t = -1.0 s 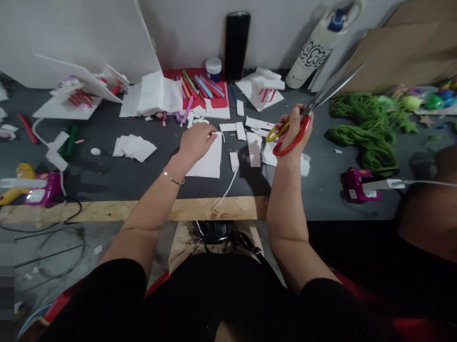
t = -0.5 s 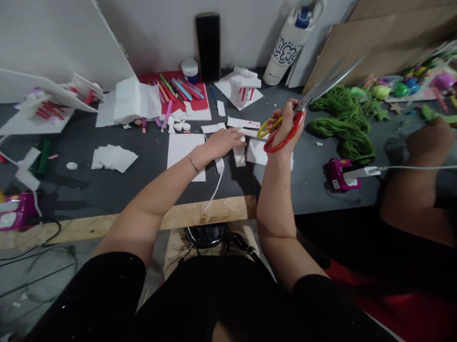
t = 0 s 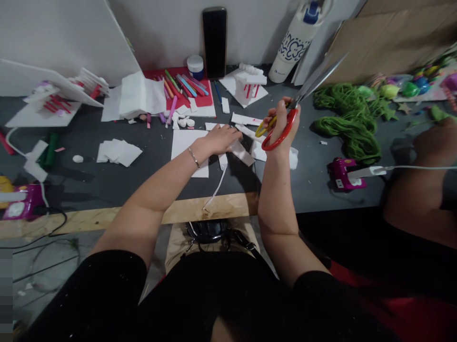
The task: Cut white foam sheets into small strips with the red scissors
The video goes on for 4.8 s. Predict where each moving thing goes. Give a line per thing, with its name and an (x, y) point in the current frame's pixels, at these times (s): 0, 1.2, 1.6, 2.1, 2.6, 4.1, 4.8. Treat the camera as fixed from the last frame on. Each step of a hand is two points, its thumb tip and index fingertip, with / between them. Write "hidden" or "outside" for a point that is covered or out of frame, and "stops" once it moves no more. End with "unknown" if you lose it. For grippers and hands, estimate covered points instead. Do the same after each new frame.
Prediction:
red and yellow scissors: (291, 110) (230, 130) (225, 134) (222, 139) (236, 133) (244, 128) (231, 132)
tapered white foam offcut: (243, 153) (209, 134) (203, 141) (200, 154) (214, 142) (217, 154) (217, 154)
L-shaped white foam piece: hidden hidden hidden hidden hidden (97, 126) (199, 146)
left hand: (228, 150)/(237, 143) (205, 145)/(204, 141) (204, 146)/(199, 148) (204, 149)/(198, 149) (190, 140)/(191, 153) (89, 155)/(84, 146) (181, 154)/(182, 153)
right hand: (282, 99)/(279, 104) (209, 136)/(220, 131) (206, 145)/(214, 135) (205, 152)/(210, 140) (217, 142)/(231, 129) (233, 137)/(238, 123) (217, 142)/(225, 130)

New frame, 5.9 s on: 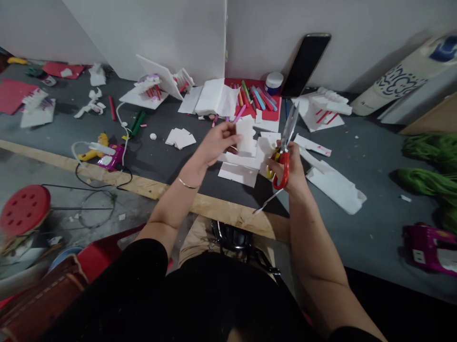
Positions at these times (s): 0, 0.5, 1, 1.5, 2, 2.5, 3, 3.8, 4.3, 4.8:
red and yellow scissors: (284, 150) (283, 149) (284, 149) (281, 151) (281, 149) (285, 149) (273, 155) (285, 149) (293, 146) (292, 146)
L-shaped white foam piece: (251, 161) (253, 164) (251, 165) (251, 169) (252, 169) (256, 168) (248, 178) (256, 173) (269, 172) (271, 172)
small white foam rectangle: (244, 135) (254, 140) (249, 141) (256, 148) (251, 146) (241, 138) (256, 156) (261, 149) (263, 148) (265, 145)
left hand: (243, 134)/(236, 133) (251, 140)/(253, 130) (249, 135)/(246, 131) (253, 142)/(249, 141) (250, 140)/(248, 139) (235, 132)/(232, 134) (255, 146)/(252, 146) (253, 144)/(256, 138) (257, 147)/(251, 146) (258, 145)/(251, 142)
right hand: (263, 160)/(278, 147) (263, 159)/(279, 145) (263, 158)/(280, 143) (262, 158)/(276, 141) (263, 157)/(276, 142) (267, 157)/(282, 141) (259, 164)/(267, 144) (267, 157)/(276, 140) (274, 151)/(281, 135) (271, 154)/(281, 133)

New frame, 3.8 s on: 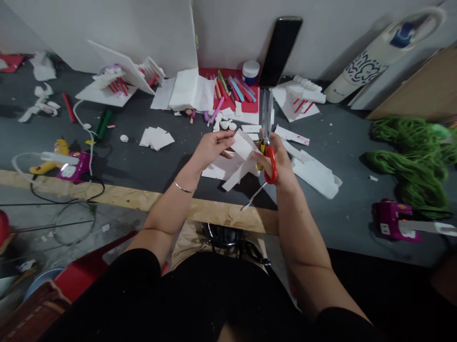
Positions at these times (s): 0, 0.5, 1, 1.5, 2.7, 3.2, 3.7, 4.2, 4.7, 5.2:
red and yellow scissors: (266, 144) (273, 140) (272, 140) (278, 138) stops
L-shaped white foam piece: (241, 171) (253, 168) (255, 168) (260, 167) (259, 147) (258, 147) (257, 147) (261, 158) (263, 159) (257, 147)
small white foam rectangle: (243, 145) (244, 144) (246, 141) (248, 141) (241, 132) (240, 133) (240, 132) (249, 137) (250, 137) (240, 134)
left hand: (235, 141)/(237, 135) (238, 144)/(233, 143) (239, 142)/(233, 139) (241, 138)/(238, 140) (236, 136)/(230, 138) (234, 135)/(229, 137) (234, 135)/(229, 138) (246, 140)/(233, 140) (245, 134)/(236, 140) (240, 133)/(229, 139)
right hand: (249, 154)/(257, 135) (256, 147)/(261, 130) (253, 150)/(261, 128) (254, 149)/(262, 125) (261, 146)/(263, 131) (256, 146)/(262, 130) (255, 147)/(261, 130) (253, 147)/(263, 125) (261, 142)/(264, 127) (263, 140)/(269, 127)

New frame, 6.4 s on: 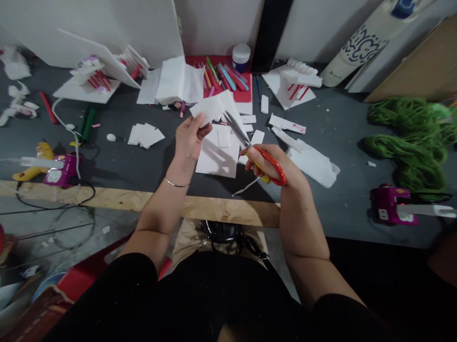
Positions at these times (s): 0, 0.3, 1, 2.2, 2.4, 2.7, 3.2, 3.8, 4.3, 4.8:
red and yellow scissors: (251, 150) (249, 151) (251, 147) (240, 147) (241, 146) (240, 146) (242, 146) (244, 147) (244, 146) (268, 133)
L-shaped white foam piece: (228, 106) (227, 105) (236, 108) (234, 108) (234, 108) (234, 108) (232, 106) (237, 110) (239, 114) hidden
small white foam rectangle: (206, 110) (204, 109) (215, 112) (210, 111) (210, 112) (211, 111) (209, 111) (214, 113) (216, 114) (235, 145)
left hand: (204, 114)/(202, 117) (205, 113)/(202, 113) (213, 116)/(208, 121) (209, 116)/(205, 119) (209, 115)/(207, 119) (208, 115)/(206, 119) (207, 115)/(201, 119) (211, 116)/(205, 122) (218, 117)/(208, 124) (233, 137)/(216, 139)
right hand: (242, 145)/(242, 161) (242, 146)/(243, 164) (243, 144)/(247, 157) (229, 146)/(231, 153) (227, 148)/(233, 154) (226, 145)/(235, 155) unknown

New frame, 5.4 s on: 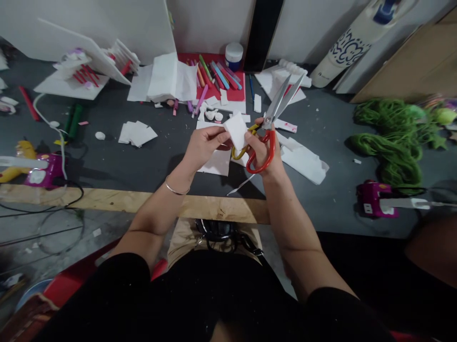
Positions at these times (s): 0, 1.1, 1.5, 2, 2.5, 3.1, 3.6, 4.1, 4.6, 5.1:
small white foam rectangle: (236, 131) (231, 128) (231, 130) (236, 131) (238, 128) (238, 129) (232, 127) (232, 128) (232, 126) (227, 123)
left hand: (235, 132)/(231, 139) (229, 130)/(222, 142) (235, 131)/(222, 144) (241, 133)/(231, 142) (242, 136)/(234, 140) (241, 140)/(234, 142) (236, 131)/(229, 141) (233, 133)/(228, 141) (233, 131)/(228, 140) (231, 127)/(222, 137)

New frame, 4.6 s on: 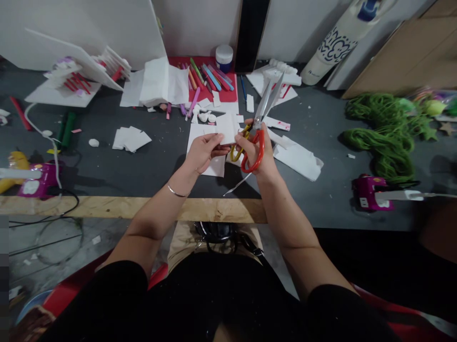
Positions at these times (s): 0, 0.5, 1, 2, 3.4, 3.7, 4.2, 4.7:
red and yellow scissors: (256, 128) (253, 128) (230, 149) (229, 149) (232, 144) (239, 138) (255, 131) (249, 134)
small white foam rectangle: (226, 128) (220, 125) (204, 112) (205, 117) (214, 120) (215, 121) (228, 132) (228, 136)
left hand: (227, 133)/(222, 142) (224, 129)/(216, 139) (210, 116)/(205, 127) (211, 120)/(205, 132) (219, 124)/(214, 137) (220, 124)/(216, 136) (229, 139)/(229, 135) (231, 132)/(232, 141)
right hand: (232, 136)/(238, 120) (240, 128)/(237, 125) (222, 149)/(226, 160) (213, 150)/(226, 157) (216, 143)/(229, 154) (231, 134)/(229, 144) (230, 140)/(239, 129) (226, 141)/(237, 126)

